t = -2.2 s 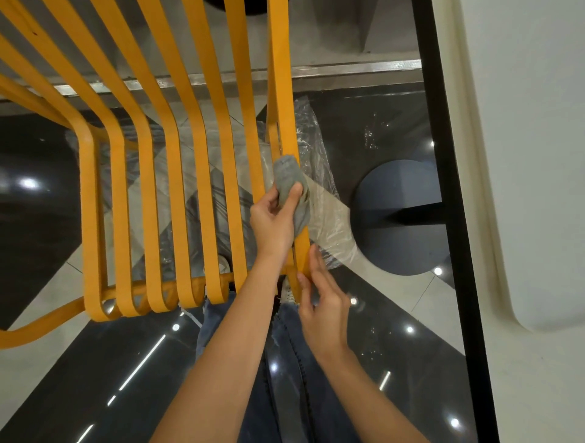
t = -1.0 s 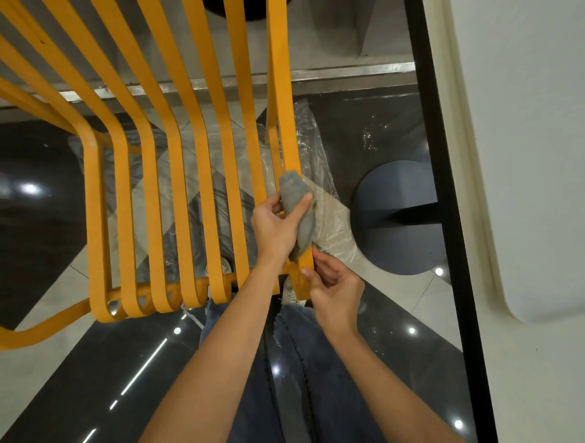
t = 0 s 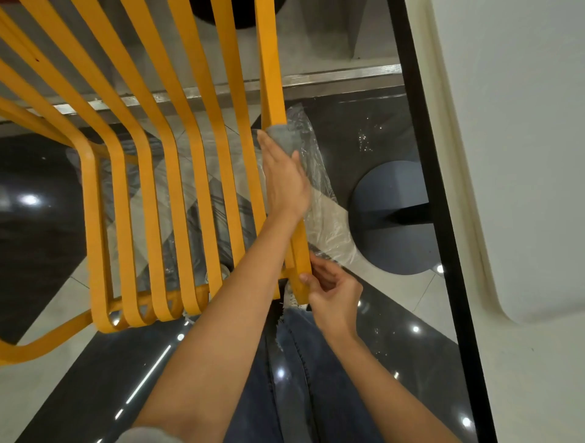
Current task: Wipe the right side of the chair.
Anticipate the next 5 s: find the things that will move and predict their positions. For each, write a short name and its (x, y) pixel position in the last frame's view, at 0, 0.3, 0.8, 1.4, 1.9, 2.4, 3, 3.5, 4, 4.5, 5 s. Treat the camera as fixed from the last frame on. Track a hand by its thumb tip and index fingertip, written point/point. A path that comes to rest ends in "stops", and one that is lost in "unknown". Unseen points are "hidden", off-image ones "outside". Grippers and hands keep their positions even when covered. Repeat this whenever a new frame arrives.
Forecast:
gray cleaning cloth: (285, 142) (291, 192) (293, 193) (293, 195) (278, 151) (285, 137) (291, 155) (302, 225) (302, 259) (308, 258) (314, 278)
left hand: (294, 154)/(260, 135) (299, 194)/(287, 180) (305, 195)/(286, 177) (302, 192)/(278, 167) (237, 182)/(251, 167) (271, 182)/(273, 168) (256, 187)/(273, 171) (256, 188)/(275, 175) (255, 221)/(283, 207) stops
right hand: (303, 276)/(309, 254) (303, 277)/(308, 253) (305, 277)/(308, 254) (328, 224)/(328, 202) (277, 137)/(280, 145) (280, 118)/(279, 142) (289, 134)/(283, 162) (301, 205)/(301, 229) (299, 245)/(302, 240) (312, 239)/(308, 243) (314, 274)/(312, 266)

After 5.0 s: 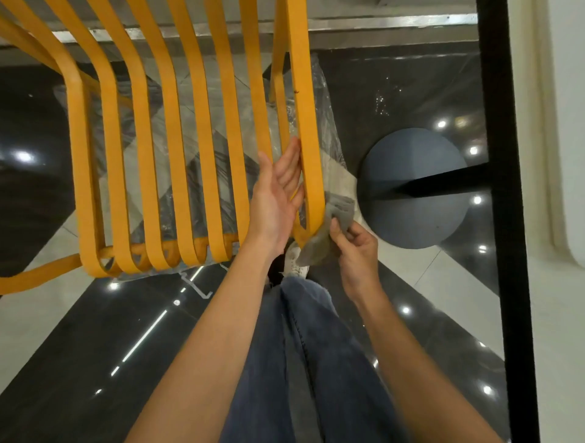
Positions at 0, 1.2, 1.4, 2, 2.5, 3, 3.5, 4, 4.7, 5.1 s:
gray cleaning cloth: (327, 227) (317, 237) (322, 218) (320, 175) (316, 195) (351, 195) (313, 198) (301, 84) (289, 70) (298, 68)
left hand: (264, 153)/(299, 144) (271, 175)/(302, 162) (269, 174)/(302, 160) (272, 176)/(301, 163) (270, 177)/(301, 164) (263, 188)/(288, 178) (273, 201)/(297, 193) (276, 197)/(297, 190) (313, 164)/(295, 134) (314, 170)/(299, 132)
right hand: (328, 221)/(325, 214) (314, 243)/(326, 223) (329, 209)/(325, 206) (317, 161)/(318, 166) (309, 190)/(313, 177) (364, 178)/(340, 178) (311, 187)/(317, 169) (302, 67)/(303, 84) (288, 43)/(294, 45) (296, 42)/(296, 70)

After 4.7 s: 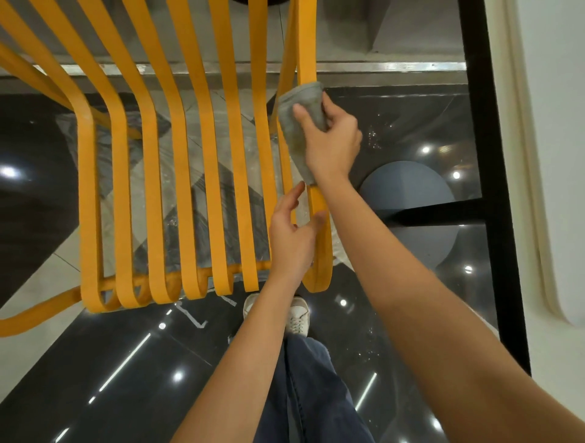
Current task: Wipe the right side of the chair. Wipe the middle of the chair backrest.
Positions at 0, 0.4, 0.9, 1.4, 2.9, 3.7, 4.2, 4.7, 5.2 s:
gray cleaning cloth: (300, 126) (308, 124) (325, 185) (323, 218) (341, 189) (323, 90) outside outside outside
left hand: (322, 211)/(304, 182) (322, 216)/(308, 181) (317, 217)/(309, 183) (306, 230)/(309, 198) (330, 210)/(351, 175) (322, 119)/(333, 109) outside outside outside
right hand: (301, 105)/(305, 105) (308, 104)/(305, 125) (322, 172)/(321, 168) (325, 200)/(326, 203) (319, 228)/(326, 212) (311, 235)/(324, 217) outside outside outside

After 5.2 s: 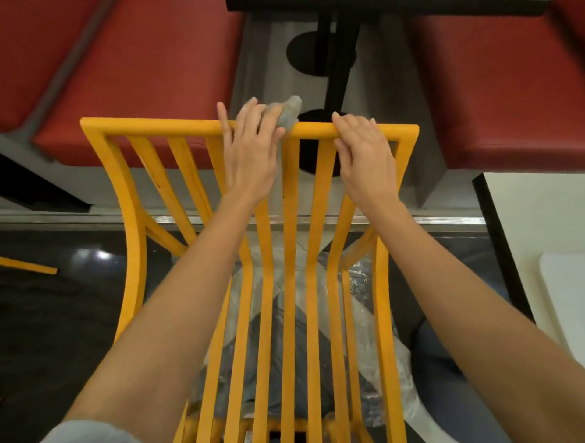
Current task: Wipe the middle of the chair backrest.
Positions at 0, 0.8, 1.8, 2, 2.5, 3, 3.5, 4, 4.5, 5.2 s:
gray cleaning cloth: (284, 112) (140, 110) (149, 159) (143, 141) (144, 144) (157, 162) (160, 136) (183, 142) (189, 191) (180, 164)
left hand: (276, 124)/(275, 109) (132, 122)/(136, 106) (170, 175)/(159, 164) (171, 158)/(158, 148) (172, 160)/(151, 152) (181, 172)/(160, 164) (187, 156)/(164, 143) (181, 154)/(171, 144) (123, 143)/(113, 127) (143, 114)/(162, 111)
right hand: (342, 137)/(341, 112) (255, 125)/(252, 111) (257, 125)/(254, 112) (257, 125)/(254, 112) (257, 123)/(254, 111) (257, 121)/(254, 110) (256, 123)/(252, 112) (249, 128)/(250, 110) (194, 174)/(207, 163) (186, 142)/(196, 154)

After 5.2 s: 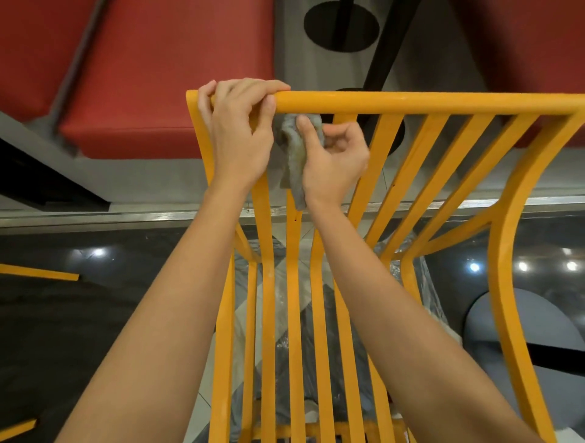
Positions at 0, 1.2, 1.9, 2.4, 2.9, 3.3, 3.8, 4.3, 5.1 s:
gray cleaning cloth: (297, 153) (301, 218) (298, 246) (299, 222) (381, 198) (419, 158) (417, 152) (423, 155) (398, 187)
left hand: (268, 90)/(287, 86) (270, 90)/(288, 79) (269, 90)/(288, 78) (269, 92)/(289, 78) (345, 105)/(349, 84) (407, 97)/(432, 84) (407, 98)/(437, 81) (404, 100)/(434, 82) (405, 102)/(436, 83)
right hand: (306, 125)/(319, 140) (297, 193)/(312, 204) (296, 223)/(310, 231) (297, 198)/(312, 208) (397, 177)/(401, 183) (430, 143)/(437, 154) (436, 126)/(438, 133) (442, 134)/(445, 143) (406, 178)/(415, 185)

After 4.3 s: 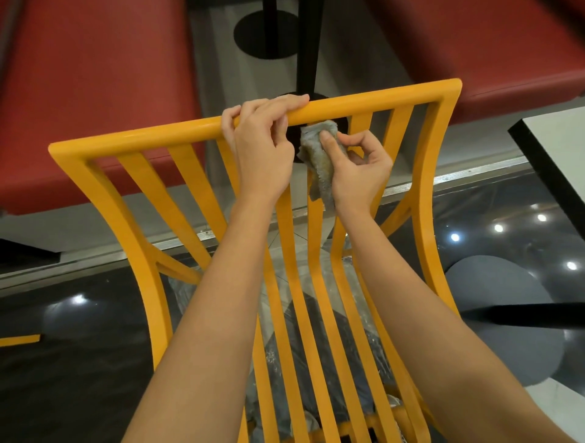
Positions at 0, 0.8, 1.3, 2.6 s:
gray cleaning cloth: (319, 160) (311, 192) (315, 204) (463, 380)
left hand: (279, 113)/(302, 92) (280, 115)/(303, 93) (280, 113)/(305, 89) (458, 345)/(426, 327)
right hand: (330, 138)/(336, 145) (317, 183)/(325, 188) (319, 194)/(327, 198) (473, 378)/(469, 340)

